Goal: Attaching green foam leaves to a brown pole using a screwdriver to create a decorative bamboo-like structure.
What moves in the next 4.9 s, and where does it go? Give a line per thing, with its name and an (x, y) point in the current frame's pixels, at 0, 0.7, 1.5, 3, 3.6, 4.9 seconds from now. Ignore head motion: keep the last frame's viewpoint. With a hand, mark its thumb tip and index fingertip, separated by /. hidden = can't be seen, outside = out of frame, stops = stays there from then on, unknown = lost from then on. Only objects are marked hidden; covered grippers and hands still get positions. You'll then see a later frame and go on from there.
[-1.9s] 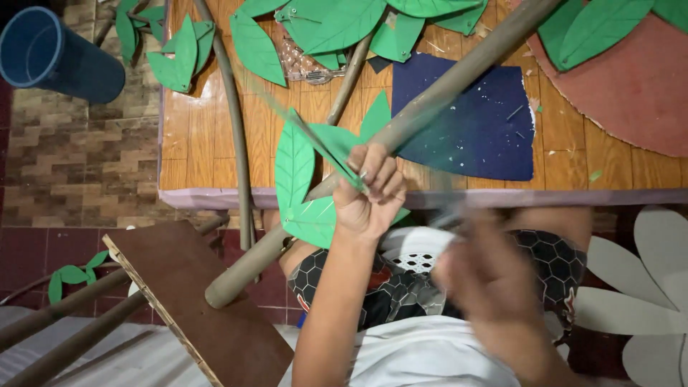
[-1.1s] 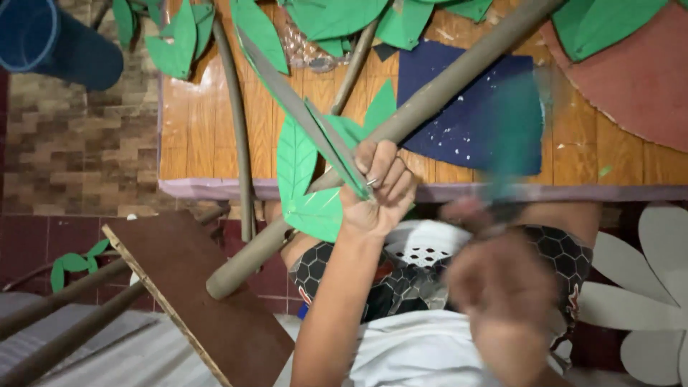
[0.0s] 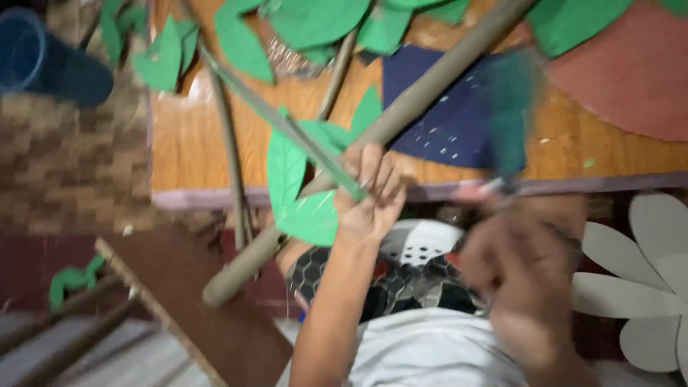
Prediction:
pair of green foam leaves joined by a screw: (296, 131) (315, 123) (343, 101) (351, 96) (351, 127) (394, 163)
green-handled screwdriver: (505, 188) (426, 216) (672, 165) (586, 231) (584, 239) (602, 245)
left hand: (349, 183)/(356, 174) (369, 186)/(388, 169) (417, 156)/(392, 140) (427, 144)/(393, 128) (426, 158)/(415, 169) (446, 165)/(442, 168)
right hand: (488, 225)/(474, 255) (466, 246)/(436, 242) (610, 154)/(609, 166) (531, 198)/(523, 201) (535, 214)/(527, 206) (581, 236)/(615, 233)

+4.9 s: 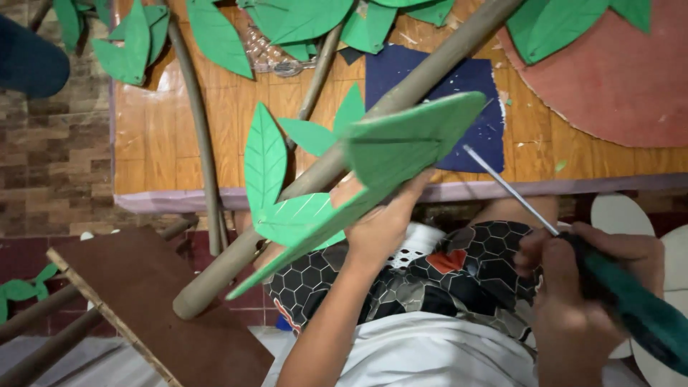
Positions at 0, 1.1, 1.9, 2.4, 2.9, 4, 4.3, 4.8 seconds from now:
pair of green foam leaves joined by a screw: (376, 167) (302, 111) (343, 151) (331, 135) (348, 165) (314, 201) (291, 206) (288, 185)
green-handled screwdriver: (575, 247) (564, 247) (578, 255) (552, 246) (543, 252) (520, 273) (501, 257) (514, 187)
left hand: (429, 169)/(425, 172) (388, 150)/(373, 142) (410, 164)/(403, 161) (402, 164)/(391, 158) (394, 164)/(389, 176) (354, 217)/(377, 188) (360, 220)/(367, 183) (359, 160)/(353, 156)
right hand: (556, 239)/(588, 236) (669, 297)/(612, 253) (671, 262)/(629, 267) (649, 247)/(631, 302) (590, 302)/(587, 290) (574, 359)/(564, 288) (586, 322)/(592, 337) (572, 207)/(617, 191)

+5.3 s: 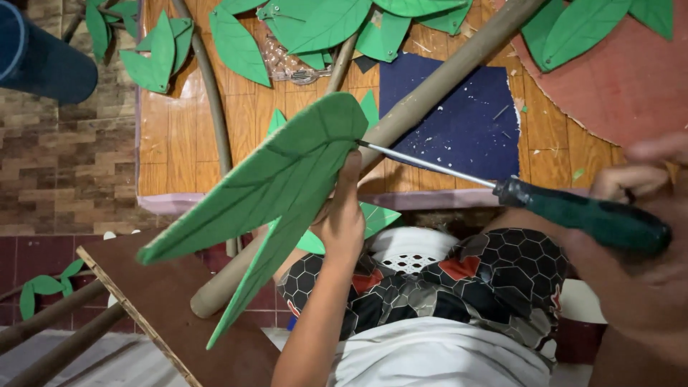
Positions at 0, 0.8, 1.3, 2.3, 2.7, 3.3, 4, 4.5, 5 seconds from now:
pair of green foam leaves joined by a screw: (277, 193) (264, 235) (285, 248) (298, 255) (299, 258) (287, 264) (235, 162) (348, 149) (387, 156)
green-handled screwdriver: (516, 193) (531, 223) (536, 230) (548, 224) (549, 226) (522, 252) (562, 234) (473, 209) (492, 217)
left hand: (349, 158)/(327, 151) (347, 170)/(335, 168) (349, 171)/(332, 201) (349, 183)/(332, 187) (349, 180)/(334, 183) (353, 180)/(333, 178) (364, 182)/(358, 183) (398, 222)/(391, 193) (423, 227)/(425, 221)
right hand: (576, 212)/(618, 189) (588, 225)/(587, 219) (611, 220)/(591, 228) (607, 233)/(614, 253) (596, 262)/(612, 252) (552, 270)/(572, 243) (535, 272)/(543, 224) (434, 224)/(435, 228) (440, 233)/(441, 245)

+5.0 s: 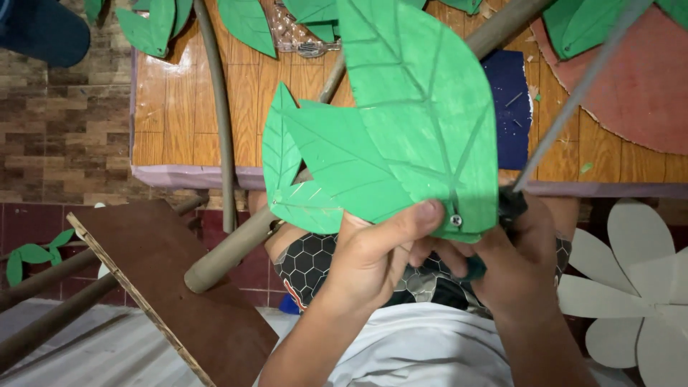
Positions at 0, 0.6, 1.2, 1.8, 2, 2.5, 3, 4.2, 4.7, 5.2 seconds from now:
pair of green foam leaves joined by a screw: (403, 134) (404, 140) (411, 142) (419, 148) (433, 150) (412, 137) (433, 146) (462, 160) (416, 120) (471, 237)
green-handled screwdriver: (511, 204) (507, 210) (513, 216) (519, 216) (533, 236) (508, 203) (532, 237) (552, 258) (526, 198) (532, 144)
left hand: (437, 210)/(438, 205) (431, 203)/(401, 236) (444, 202)/(442, 233) (448, 213)/(428, 236) (452, 210)/(466, 226) (452, 218)/(443, 190) (468, 235)/(469, 219) (482, 259)/(488, 240) (454, 204)/(443, 169) (462, 203)/(458, 191)
right hand: (454, 218)/(454, 231) (454, 210)/(456, 220) (459, 210)/(468, 224) (472, 219)/(481, 199) (474, 221)/(488, 225) (471, 225)/(465, 243) (485, 237)/(484, 248) (488, 273)/(497, 292) (494, 194)/(486, 235) (490, 182)/(480, 197)

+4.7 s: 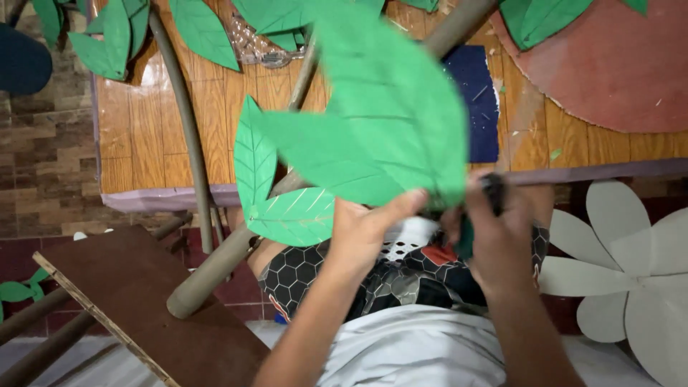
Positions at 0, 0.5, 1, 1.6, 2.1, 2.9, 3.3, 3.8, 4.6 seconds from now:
pair of green foam leaves joined by a screw: (376, 124) (439, 238) (477, 259) (476, 267) (440, 239) (275, 134) (271, 131) (266, 132) (260, 146)
green-handled screwdriver: (492, 191) (491, 138) (455, 154) (452, 158) (460, 145) (429, 251) (432, 252) (442, 263) (448, 259)
left hand: (422, 205)/(409, 169) (426, 204)/(423, 192) (421, 196)/(427, 196) (427, 197)/(430, 203) (393, 194)/(403, 186) (352, 156)/(319, 202) (352, 155)/(331, 181) (349, 162)/(336, 154) (351, 160)/(317, 206)
right hand: (461, 190)/(458, 232) (455, 179)/(447, 195) (460, 172)/(453, 179) (459, 183)/(446, 184) (462, 201)/(441, 198) (419, 255)/(404, 245) (425, 257)/(406, 249) (448, 260)/(421, 265) (453, 249)/(428, 262)

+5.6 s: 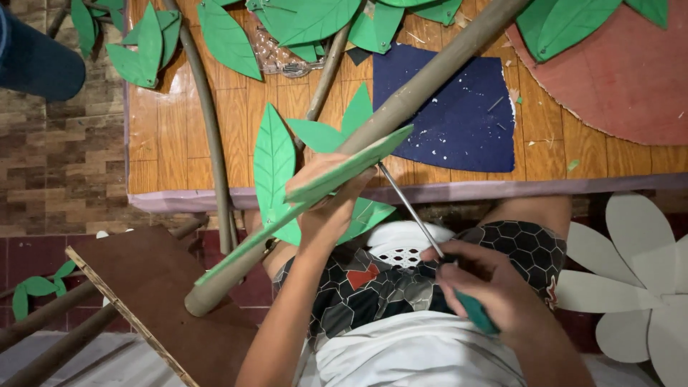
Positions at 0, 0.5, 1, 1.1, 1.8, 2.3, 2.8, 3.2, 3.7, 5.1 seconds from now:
pair of green foam leaves joined by a screw: (317, 188) (329, 202) (302, 200) (292, 210) (301, 254) (363, 276) (426, 289) (425, 290) (259, 171) (378, 67)
green-handled screwdriver: (446, 261) (469, 267) (482, 237) (481, 230) (524, 238) (510, 244) (546, 261) (553, 266) (501, 253) (415, 128)
left hand: (368, 170)/(363, 166) (372, 171)/(368, 169) (357, 159)/(354, 172) (352, 158)/(347, 180) (345, 183)/(345, 166) (348, 209)/(356, 178) (383, 200)/(378, 200) (381, 202)/(378, 201) (354, 170)/(337, 164) (372, 111)/(370, 113)
right hand: (444, 273)/(424, 256) (497, 272)/(480, 245) (559, 246)/(539, 244) (535, 253)/(550, 241) (620, 259)/(622, 230) (562, 249)/(567, 224) (556, 247)/(567, 222) (574, 244)/(563, 226) (544, 258)/(536, 249) (385, 125)/(399, 129)

